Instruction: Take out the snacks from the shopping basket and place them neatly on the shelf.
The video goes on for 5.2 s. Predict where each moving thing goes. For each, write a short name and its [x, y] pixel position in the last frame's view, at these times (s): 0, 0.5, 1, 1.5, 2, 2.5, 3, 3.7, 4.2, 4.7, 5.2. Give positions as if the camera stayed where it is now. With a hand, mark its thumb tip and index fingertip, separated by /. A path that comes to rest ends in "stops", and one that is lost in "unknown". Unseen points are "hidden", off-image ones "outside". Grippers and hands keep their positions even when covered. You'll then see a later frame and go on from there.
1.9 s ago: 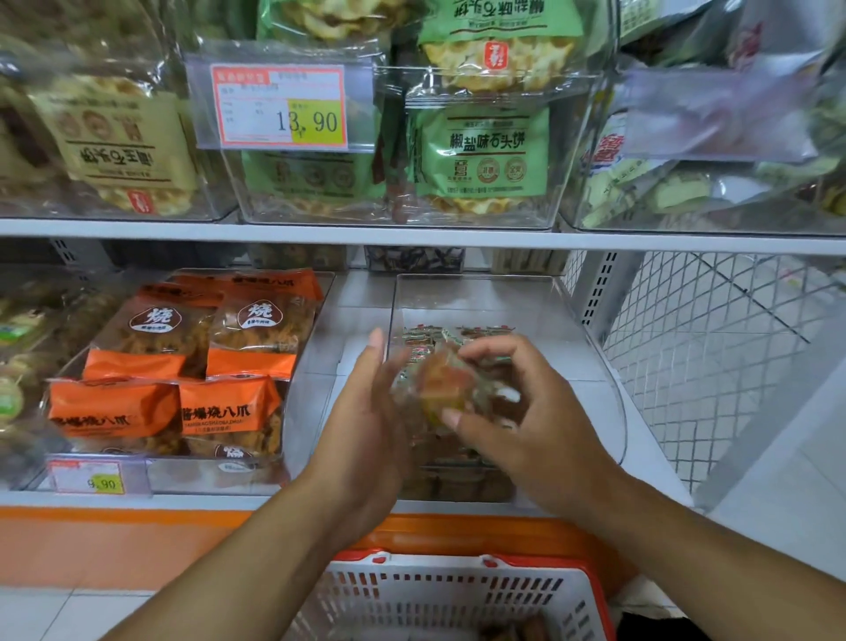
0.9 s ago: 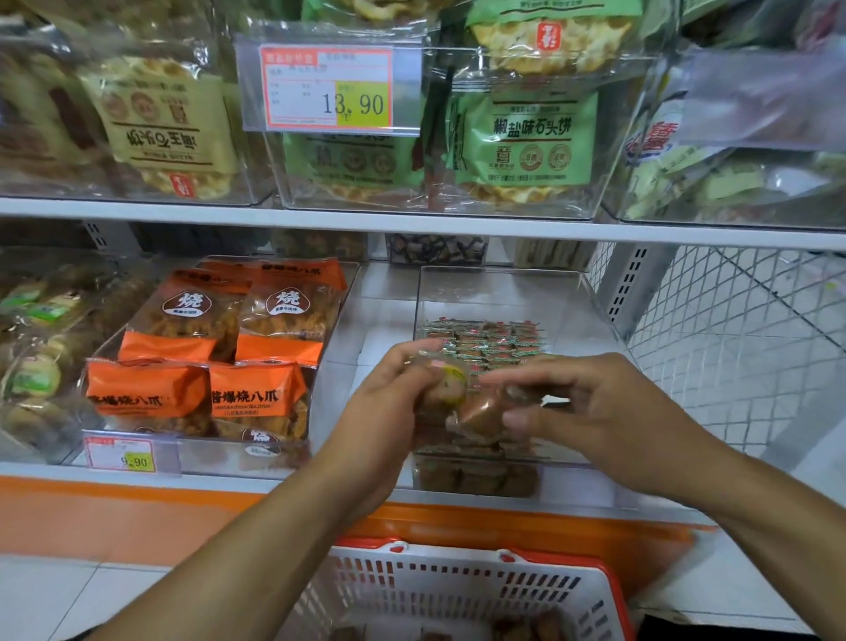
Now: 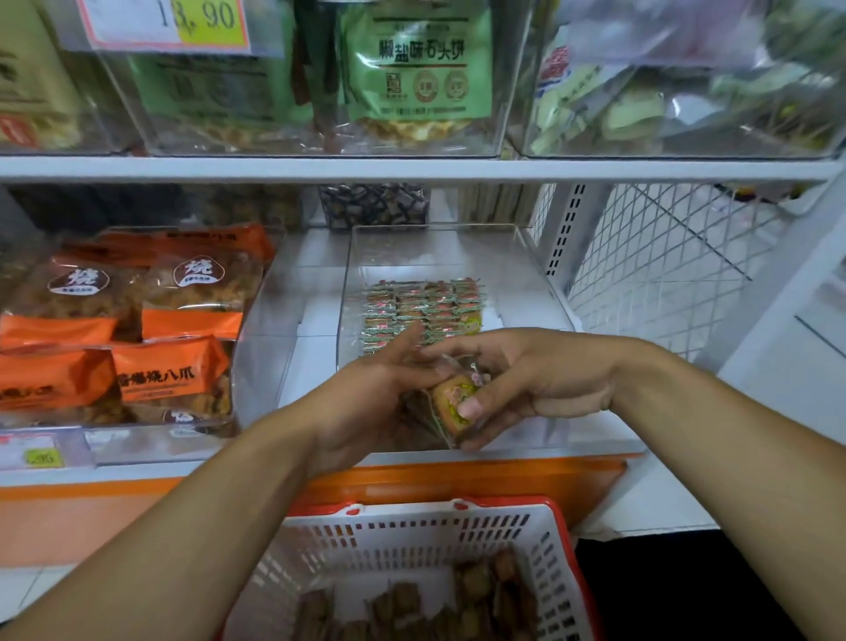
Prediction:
bunch of small wrapped brown snacks: [449, 403] [481, 322] [474, 333] [472, 349] [476, 347] [476, 347] [476, 347] [476, 347] [476, 347] hidden hidden
bunch of small wrapped brown snacks: hidden hidden hidden hidden hidden outside outside [392, 621] [390, 499] [411, 387] [406, 374]
left hand: [453, 371]/[429, 319] [457, 394]/[442, 352] [458, 397]/[451, 375] [449, 395]/[452, 369] outside outside/[395, 629] outside/[408, 619] [390, 592]/[400, 601] [401, 509]/[430, 524] [396, 354]/[448, 367] [422, 362]/[441, 357]
right hand: [467, 418]/[412, 367] [494, 343]/[478, 300] [472, 346]/[485, 295] [474, 319]/[478, 280] outside outside/[417, 610] outside/[419, 609] [411, 635]/[395, 597] [387, 495]/[373, 420] [414, 410]/[384, 321] [395, 420]/[389, 328]

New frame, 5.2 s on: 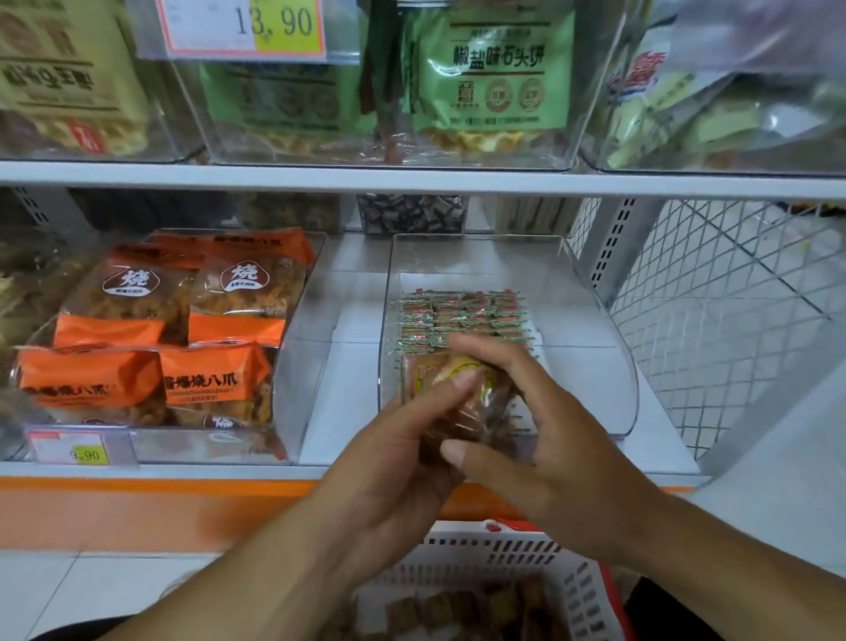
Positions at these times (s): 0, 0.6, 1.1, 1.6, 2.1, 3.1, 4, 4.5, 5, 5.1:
bunch of small wrapped brown snacks: [457, 397] [450, 406] [457, 419] [462, 401] [444, 390] [444, 382] [436, 382] [416, 350] [425, 347] [427, 349]
left hand: [476, 385]/[492, 378] [451, 412]/[471, 382] [467, 432]/[476, 385] [483, 404]/[478, 376] [460, 381]/[457, 373] [455, 366]/[463, 362] [403, 333]/[451, 357] [413, 338]/[433, 336] [425, 345]/[431, 320] [428, 343]/[438, 324]
right hand: [448, 447]/[444, 348] [493, 412]/[483, 366] [505, 416]/[496, 363] [549, 344]/[538, 306] [527, 395]/[537, 343] [449, 342]/[457, 347] [462, 404]/[454, 352] [464, 359]/[472, 332] [455, 365]/[436, 355] [452, 365]/[431, 363]

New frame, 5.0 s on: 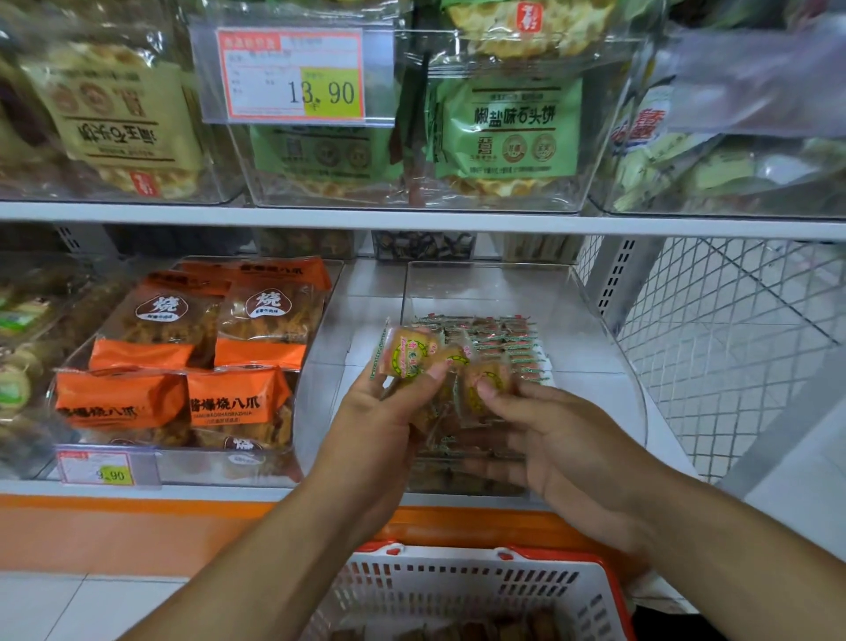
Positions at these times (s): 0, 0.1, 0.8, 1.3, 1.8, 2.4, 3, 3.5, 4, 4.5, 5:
bunch of small wrapped brown snacks: [443, 374] [444, 376] [467, 403] [545, 425] [539, 420] hidden hidden hidden hidden hidden hidden
small wrapped brown snack: hidden hidden hidden [444, 415] [445, 413] [467, 406] [547, 434] [539, 430] stops
left hand: [443, 372]/[448, 348] [446, 370]/[454, 351] [429, 368]/[466, 373] [463, 453]/[471, 389] [449, 452]/[457, 392] [486, 421]/[451, 378] [561, 515]/[546, 437] [540, 515]/[531, 436] [528, 521]/[527, 439] outside/[463, 626] outside
right hand: [472, 392]/[453, 381] [469, 392]/[448, 390] [462, 412]/[439, 383] [561, 438]/[555, 417] [540, 443]/[536, 365] [493, 391]/[484, 365] [575, 435]/[562, 433] [565, 443]/[556, 442] [557, 443]/[558, 446] outside outside/[491, 616]

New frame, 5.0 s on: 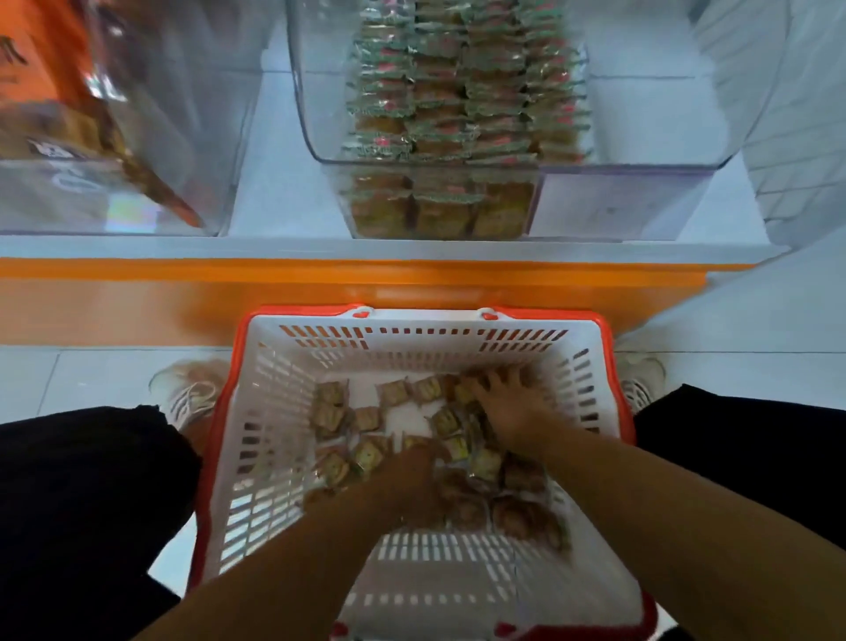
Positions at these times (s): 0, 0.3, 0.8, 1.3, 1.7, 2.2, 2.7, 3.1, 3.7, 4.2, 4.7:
bunch of small wrapped brown snacks: hidden hidden [452, 436] [439, 388] [466, 80] outside outside outside outside outside outside
left hand: [456, 499]/[448, 463] [484, 511]/[479, 472] [448, 489]/[443, 473] [407, 400]/[438, 398] [393, 12]/[511, 103] outside/[482, 69] outside outside/[494, 74] outside outside/[407, 29] outside
right hand: [494, 414]/[468, 369] [483, 422]/[440, 395] [481, 438]/[456, 412] [459, 398]/[443, 377] outside outside [491, 13]/outside [519, 63]/outside outside outside outside

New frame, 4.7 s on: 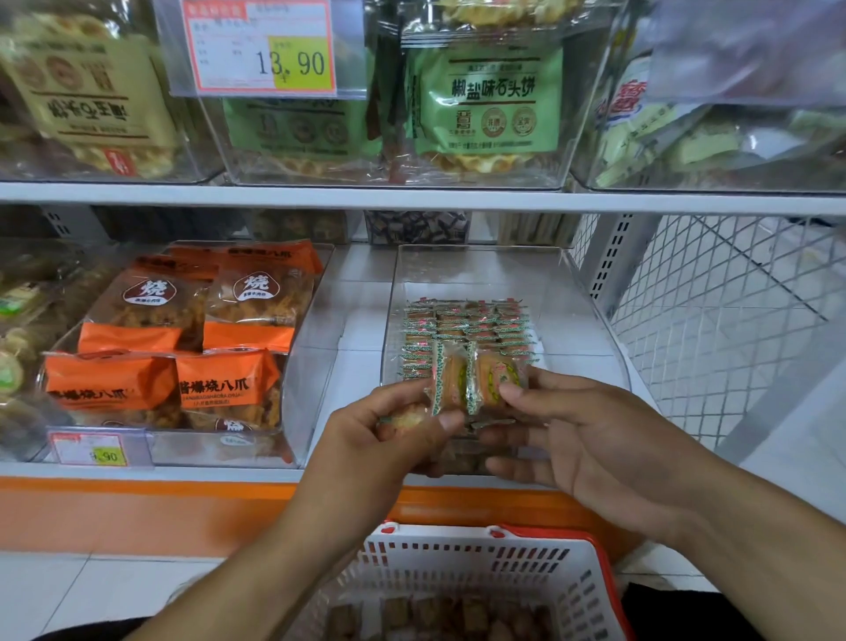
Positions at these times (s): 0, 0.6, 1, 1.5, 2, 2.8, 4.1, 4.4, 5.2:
bunch of small wrapped brown snacks: [460, 391] [456, 406] [444, 391] [442, 389] [463, 427] [499, 398] [465, 391] [467, 399] [491, 397]
left hand: [460, 422]/[455, 390] [432, 397]/[444, 404] [409, 391]/[429, 384] [410, 379]/[433, 374] [448, 407]/[462, 402] [477, 384]/[497, 396] [454, 386]/[468, 399] [460, 393]/[472, 409] [468, 398]/[482, 418]
right hand: [500, 398]/[468, 384] [486, 417]/[477, 338] [486, 415]/[464, 385] [470, 410]/[445, 401] [484, 458]/[452, 382] [529, 442]/[486, 371] [570, 425]/[538, 408] [551, 431]/[547, 418] [521, 397]/[505, 370]

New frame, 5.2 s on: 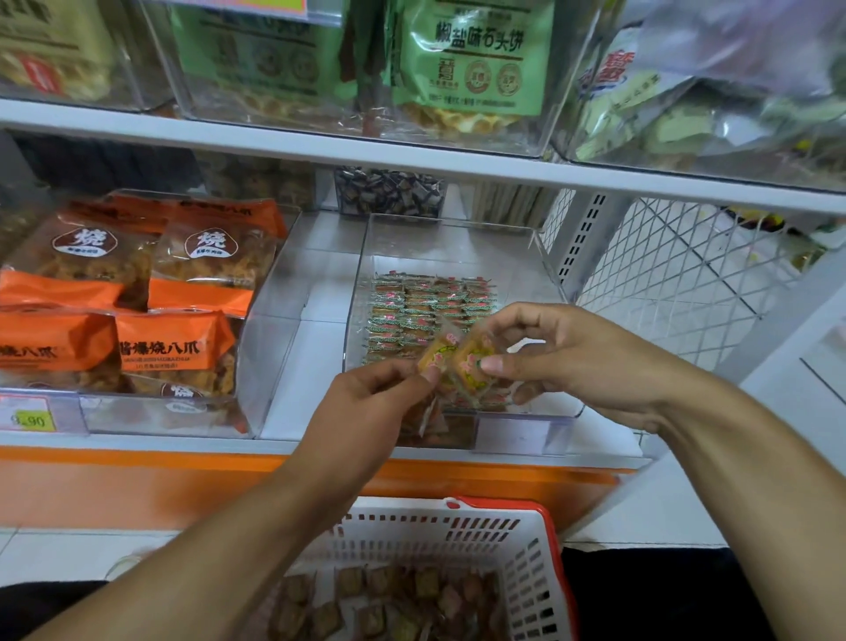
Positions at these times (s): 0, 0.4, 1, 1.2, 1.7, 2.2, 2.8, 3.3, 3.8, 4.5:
bunch of small wrapped brown snacks: [456, 370] [452, 359] [427, 358] [417, 355] [399, 355] [396, 365] [403, 355] [412, 365] [410, 393] [413, 406]
left hand: [433, 370]/[446, 390] [413, 384]/[433, 334] [418, 375]/[390, 319] [404, 353]/[378, 327] [379, 308]/[380, 317] [365, 305]/[387, 334] [383, 363]/[379, 316] [377, 348]/[382, 320] [381, 348]/[414, 360] [386, 335]/[450, 374]
right hand: [486, 370]/[472, 343] [506, 344]/[471, 325] [457, 355]/[423, 345] [445, 349]/[415, 331] [417, 360]/[394, 338] [405, 409]/[403, 360] [430, 367]/[411, 324] [436, 390]/[408, 325] [405, 440]/[397, 347] [392, 439]/[383, 332]

